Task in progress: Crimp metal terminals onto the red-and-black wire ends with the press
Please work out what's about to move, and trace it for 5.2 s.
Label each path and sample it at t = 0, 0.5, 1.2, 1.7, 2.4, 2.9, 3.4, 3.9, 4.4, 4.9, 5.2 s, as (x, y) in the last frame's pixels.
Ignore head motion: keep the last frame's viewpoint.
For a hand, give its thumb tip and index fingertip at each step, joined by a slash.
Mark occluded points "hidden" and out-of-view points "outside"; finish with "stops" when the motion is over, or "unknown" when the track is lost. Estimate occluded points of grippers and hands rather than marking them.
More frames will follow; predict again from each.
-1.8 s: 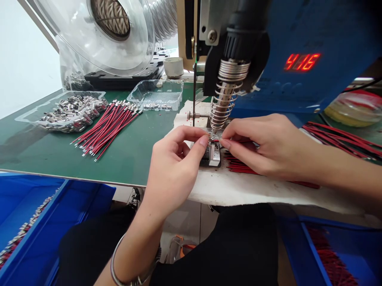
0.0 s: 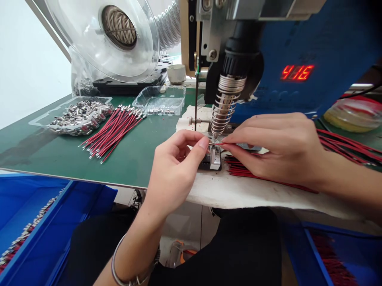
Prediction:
left hand: (214, 139)/(209, 145) (215, 147)/(210, 146) (214, 147)/(209, 146) (210, 139)/(207, 145) (199, 132)/(197, 161) (208, 140)/(202, 168) (204, 139)/(200, 169) (204, 138)/(200, 168) (205, 137)/(201, 169) (209, 139)/(199, 169) (209, 139)/(200, 169)

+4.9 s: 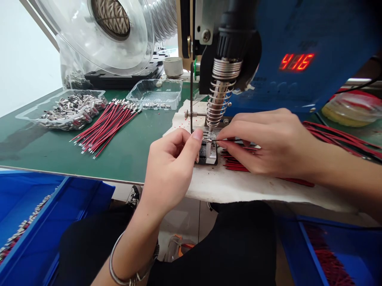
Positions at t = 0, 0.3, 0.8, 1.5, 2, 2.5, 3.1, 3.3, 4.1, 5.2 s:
red-and-black wire: (239, 141) (239, 142) (239, 141) (239, 142) (239, 142) (237, 141) (238, 140) (238, 140) (238, 141) (214, 141)
right hand: (222, 139)/(220, 147) (222, 138)/(220, 146) (222, 137)/(219, 146) (222, 137)/(221, 148) (219, 138)/(222, 150) (216, 138)/(219, 148) (216, 138)/(216, 149) (218, 137)/(215, 148) (221, 137)/(212, 149) (220, 139)/(226, 152)

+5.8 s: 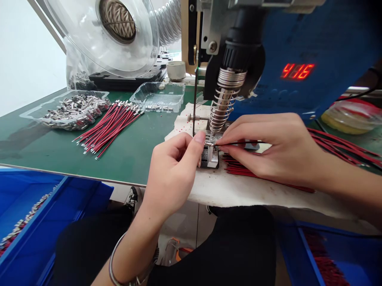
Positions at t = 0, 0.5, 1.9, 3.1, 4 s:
red-and-black wire: (240, 142) (216, 145) (241, 139) stops
left hand: (203, 135)/(195, 169) (204, 134)/(195, 169) (205, 136)/(193, 169) (203, 135)/(194, 169) (193, 108)/(193, 164)
right hand: (221, 143)/(218, 153) (225, 140)/(227, 155) (220, 137)/(216, 146) (219, 137)/(220, 146) (225, 140)/(223, 154)

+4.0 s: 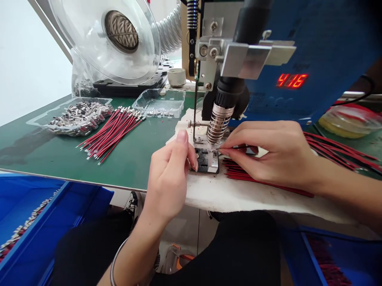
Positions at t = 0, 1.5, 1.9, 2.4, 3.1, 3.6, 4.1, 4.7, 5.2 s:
left hand: (193, 116)/(194, 169) (186, 123)/(184, 173) (186, 126)/(182, 173) stops

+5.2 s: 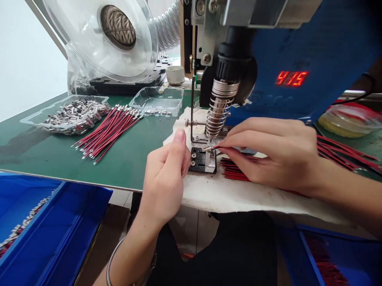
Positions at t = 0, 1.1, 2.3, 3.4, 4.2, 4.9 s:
red-and-black wire: (238, 149) (252, 197) (99, 147) stops
small metal terminal: (207, 149) (225, 196) hidden hidden hidden hidden
small metal terminal: hidden hidden hidden (119, 123) (185, 132) (195, 138)
left hand: (184, 127)/(178, 175) (251, 194)/(262, 222) (85, 97)/(71, 114) (120, 121)/(128, 123) (198, 124)/(184, 139) (212, 130)/(193, 147)
right hand: (225, 139)/(221, 154) (227, 188)/(250, 204) (231, 158)/(245, 161) (240, 154)/(241, 162) unknown

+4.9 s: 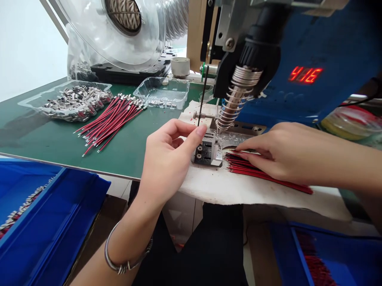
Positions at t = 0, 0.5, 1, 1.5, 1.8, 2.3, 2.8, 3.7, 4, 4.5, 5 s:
small metal terminal: (204, 130) (212, 134) (211, 132) (206, 134) (198, 133) (214, 143) (209, 134) (214, 140) stops
red-and-black wire: hidden (245, 151) (248, 140) (246, 141) (247, 140) (248, 143) stops
left hand: (223, 122)/(201, 139) (217, 131)/(205, 139) (221, 132)/(212, 134) (209, 132)/(205, 135) (196, 136)/(199, 138) (208, 146)/(213, 149) (213, 134)/(203, 139) (219, 140)/(205, 142) stops

